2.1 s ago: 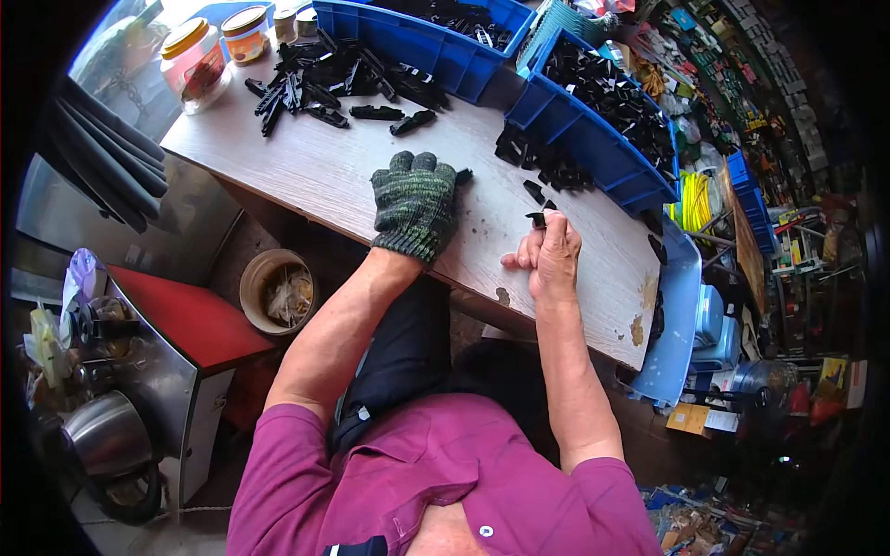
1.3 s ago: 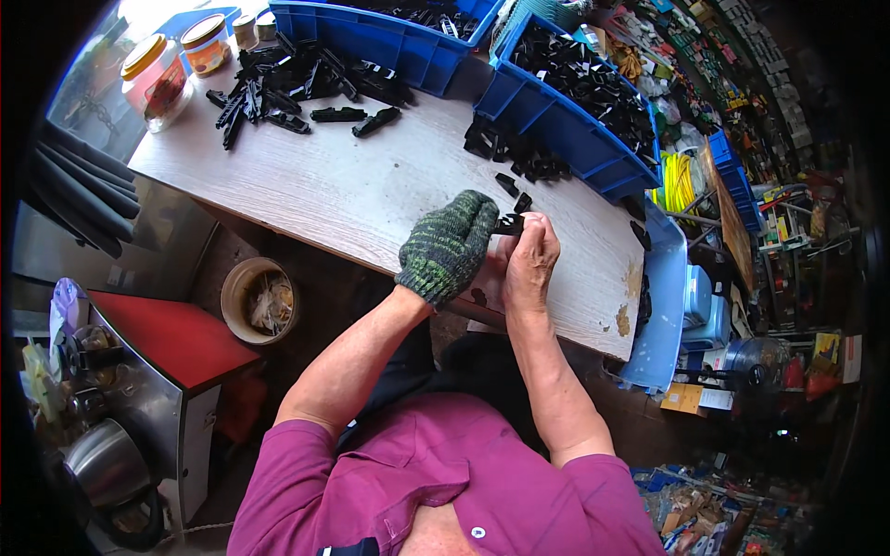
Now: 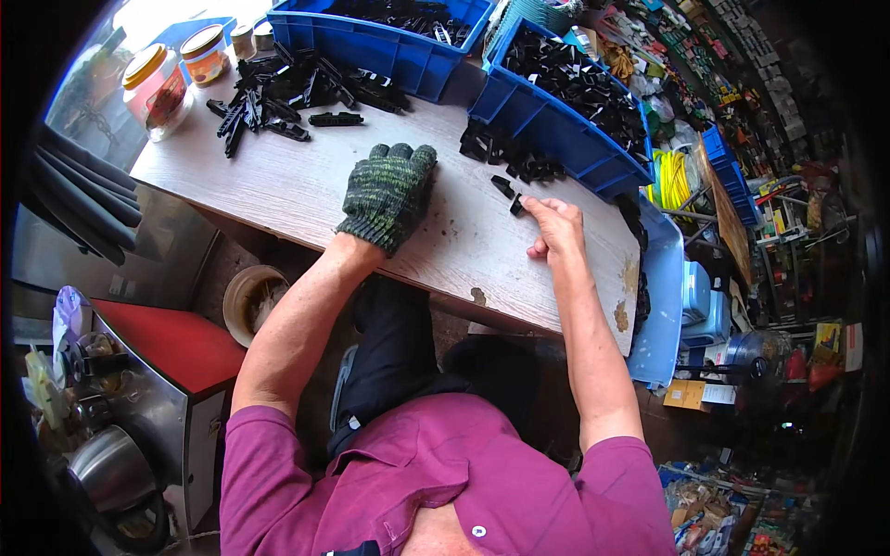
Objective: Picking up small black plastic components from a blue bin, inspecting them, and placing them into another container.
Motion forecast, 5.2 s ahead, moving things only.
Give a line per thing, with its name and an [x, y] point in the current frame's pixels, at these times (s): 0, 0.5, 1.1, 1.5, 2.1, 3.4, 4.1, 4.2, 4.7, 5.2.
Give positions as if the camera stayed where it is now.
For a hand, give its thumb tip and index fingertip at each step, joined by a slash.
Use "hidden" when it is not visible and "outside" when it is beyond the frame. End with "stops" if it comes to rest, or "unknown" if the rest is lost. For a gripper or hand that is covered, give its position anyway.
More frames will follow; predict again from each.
long black plastic part: [421, 170] [416, 174] [416, 174] [439, 183] [514, 232] hidden hidden hidden hidden hidden
small black plastic clip: [516, 204] [520, 213] [505, 224] [524, 221] [527, 227] hidden hidden hidden hidden hidden
long black plastic part: [337, 120] [337, 120] [337, 120] [337, 120] [337, 120] [399, 160] [395, 165] [395, 165] [405, 167] [497, 223]
small black plastic clip: [502, 185] [502, 185] [502, 185] [502, 185] [502, 185] [502, 185] [497, 196] [496, 199] [495, 212] [509, 217]
left hand: [424, 175]/[427, 158] [513, 219]/[515, 200] [494, 201]/[490, 196] [436, 192]/[429, 180] [506, 230]/[508, 213] [397, 166]/[390, 158] [493, 217]/[483, 200] [491, 217]/[481, 205] [402, 176]/[390, 161] [481, 231]/[481, 216]
right hand: [526, 195]/[528, 205] [523, 210]/[517, 224] [514, 212]/[505, 222] [539, 208]/[522, 221] [539, 220]/[529, 237] [532, 186]/[539, 191] [498, 197]/[500, 210] [497, 197]/[498, 213] [509, 197]/[500, 220] [530, 205]/[507, 216]

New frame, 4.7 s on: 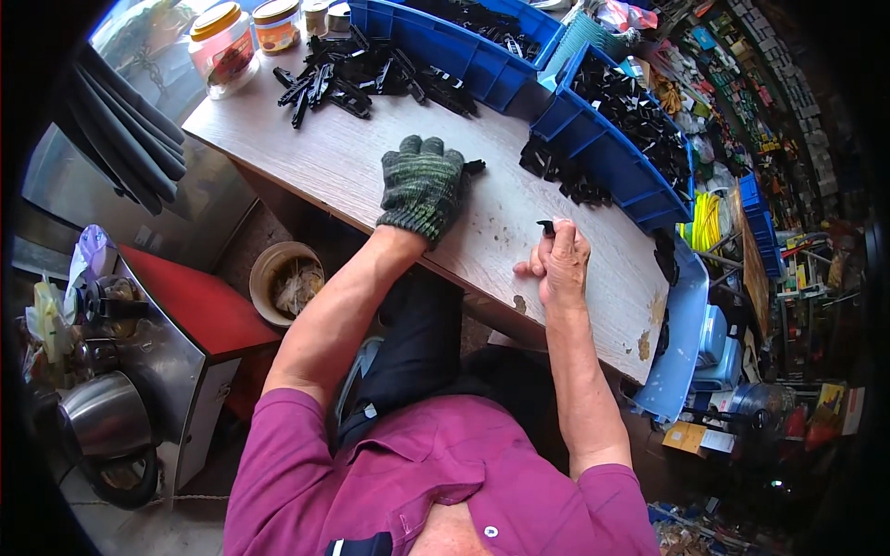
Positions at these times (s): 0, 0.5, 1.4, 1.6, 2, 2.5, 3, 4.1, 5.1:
long black plastic part: [466, 170] [546, 238] [556, 245] [560, 246] [631, 241] [641, 249] [651, 258] stops
small black plastic clip: [547, 227] [558, 234] [561, 240] [563, 243] hidden hidden hidden hidden hidden
long black plastic part: [350, 103] [350, 103] [350, 103] [350, 103] [350, 103] [350, 103] [350, 103] [350, 103] [413, 146]
small black plastic clip: hidden hidden hidden hidden hidden hidden [605, 202] [569, 236] [565, 245]
left hand: [462, 178]/[452, 162] [531, 243]/[532, 229] [547, 233]/[548, 217] [551, 236]/[552, 220] [554, 243]/[551, 225] [560, 250]/[558, 233] [558, 249]/[558, 232] [563, 232]/[561, 226] [405, 158]/[409, 147]
right hand: [561, 215]/[549, 236] [578, 225]/[555, 232] [571, 233]/[561, 249] [573, 235]/[564, 252] [650, 245]/[634, 258] [618, 213]/[622, 210] [605, 204]/[605, 205] [575, 234]/[569, 239] [579, 234]/[562, 251]

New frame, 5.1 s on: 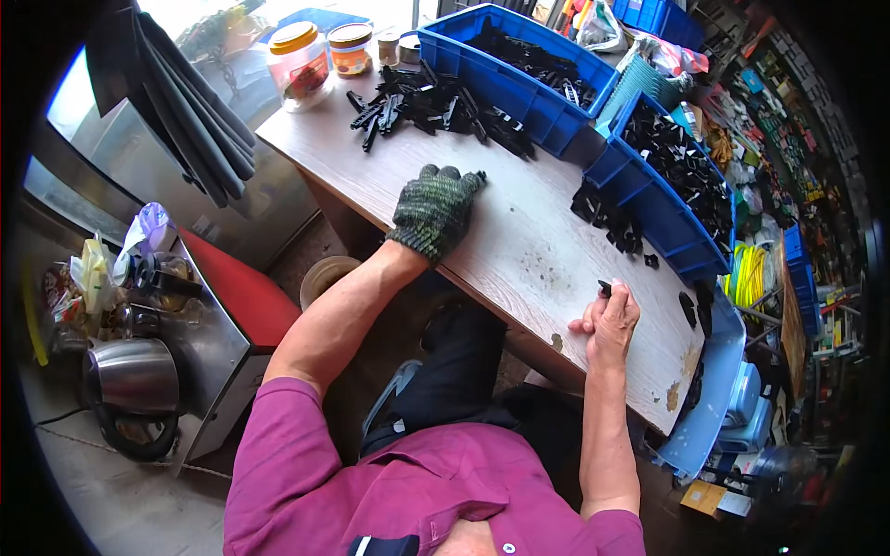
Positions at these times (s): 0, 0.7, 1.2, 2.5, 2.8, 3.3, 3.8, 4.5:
long black plastic part: [470, 182] [598, 296] [609, 300] [620, 300] [616, 307] [620, 307] [628, 312] hidden
small black plastic clip: [605, 289] [610, 292] [613, 298] [620, 299] [616, 306] [620, 306] [624, 310] hidden
left hand: [462, 192]/[466, 182] [583, 296]/[585, 284] [588, 288]/[590, 282] [604, 303]/[607, 284] [607, 309]/[609, 286] [606, 309]/[611, 287] [605, 310]/[611, 287] [600, 317]/[610, 300]
right hand: [619, 278]/[601, 295] [627, 283]/[606, 293] [629, 290]/[610, 301] [632, 294]/[614, 312] [634, 302]/[616, 323] [632, 304]/[616, 320] [639, 308]/[622, 321] [721, 304]/[729, 316]

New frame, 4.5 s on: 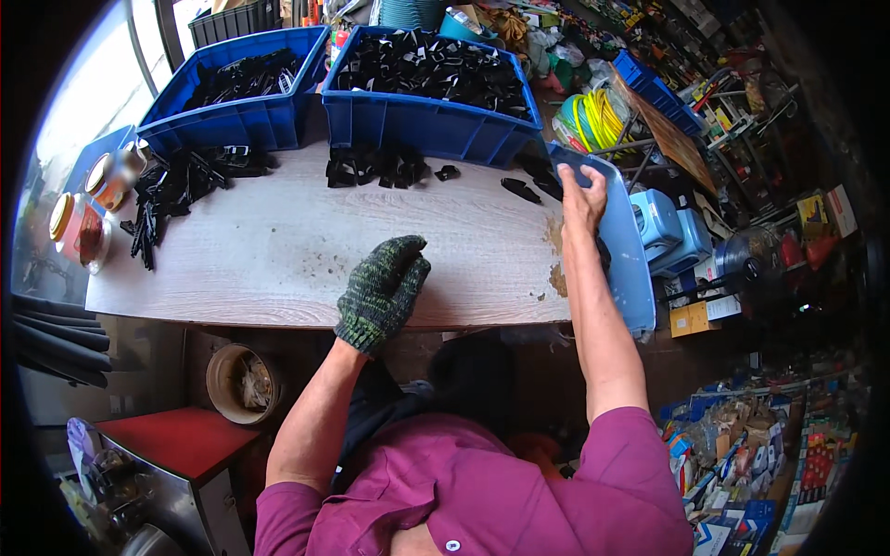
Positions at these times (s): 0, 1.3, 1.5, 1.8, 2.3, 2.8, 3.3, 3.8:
small black plastic clip: [446, 172] [446, 172] [446, 172] [446, 172] [454, 172] [456, 171] [416, 241] [395, 243]
left hand: [417, 265]/[418, 244] [410, 263]/[411, 244] [414, 260]/[414, 242] [420, 259]/[419, 240] [426, 258]/[421, 240] [429, 255]/[424, 237] [411, 241]/[408, 221] [361, 207]/[348, 190]
right hand: [561, 164]/[580, 168] [590, 206]/[591, 210] [551, 185]/[555, 187] [471, 180]/[480, 170] [455, 179]/[460, 179] [461, 173]/[467, 173] [425, 230]/[425, 235] [405, 229]/[405, 239]

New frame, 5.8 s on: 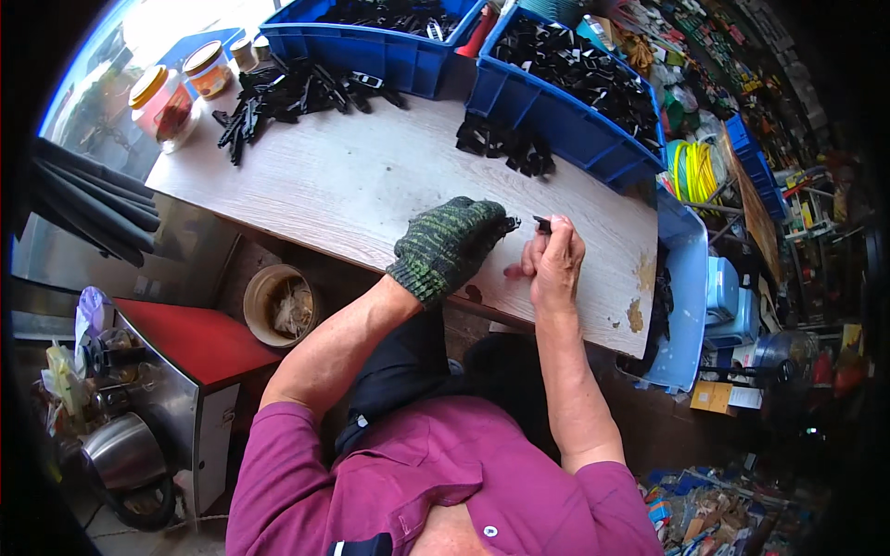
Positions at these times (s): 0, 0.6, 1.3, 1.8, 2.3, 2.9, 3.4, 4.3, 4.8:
small black plastic clip: [542, 224] [543, 227] [551, 232] [548, 233] [543, 235] [587, 220] hidden hidden hidden
long black plastic part: [503, 227] [509, 234] [545, 236] [542, 236] [537, 237] [582, 222] hidden hidden hidden
left hand: [492, 231]/[493, 218] [491, 245]/[495, 225] [536, 237]/[535, 215] [527, 232]/[527, 221] [521, 231]/[523, 217] [533, 224]/[528, 204] [544, 229]/[538, 211] [530, 237]/[528, 217] [536, 238]/[531, 215]
right hand: [559, 214]/[540, 227] [558, 218]/[541, 232] [562, 223]/[552, 242] [562, 225]/[548, 239] [558, 225]/[547, 244] [607, 217]/[594, 234] [559, 174]/[563, 187] [548, 165]/[556, 177] [542, 179]/[554, 180]

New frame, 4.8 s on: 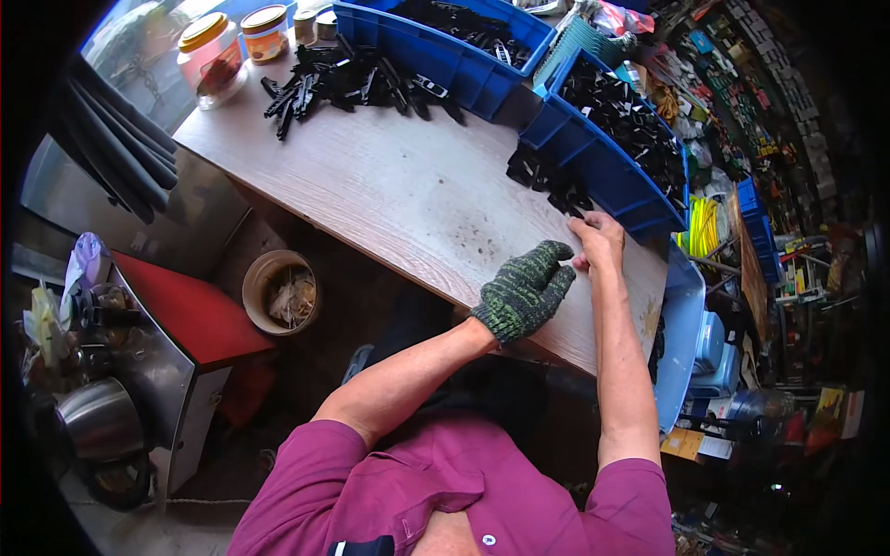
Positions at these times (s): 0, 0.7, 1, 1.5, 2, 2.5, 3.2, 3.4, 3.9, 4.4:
small black plastic clip: [578, 215] [554, 243] [546, 248] [556, 250] [556, 250] [554, 249] [570, 255] [566, 259] [577, 262] [578, 264]
long black plastic part: hidden hidden hidden hidden hidden [437, 151] [538, 258] [554, 263] [571, 265] [573, 266]
left hand: [566, 273]/[563, 250] [547, 254]/[540, 242] [511, 225]/[514, 194] [429, 143]/[418, 133] [415, 133]/[421, 120] [424, 169]/[440, 148] [527, 257]/[523, 246] [538, 264]/[537, 253] [561, 262]/[558, 241] [564, 268]/[565, 249]
right hand: [571, 216]/[580, 219] [556, 235]/[550, 241] [556, 233]/[548, 256] [572, 236]/[558, 260] [572, 238]/[557, 256] [571, 238]/[554, 250] [590, 249]/[565, 253] [586, 253]/[565, 253] [588, 256]/[572, 267] [586, 260]/[574, 275]

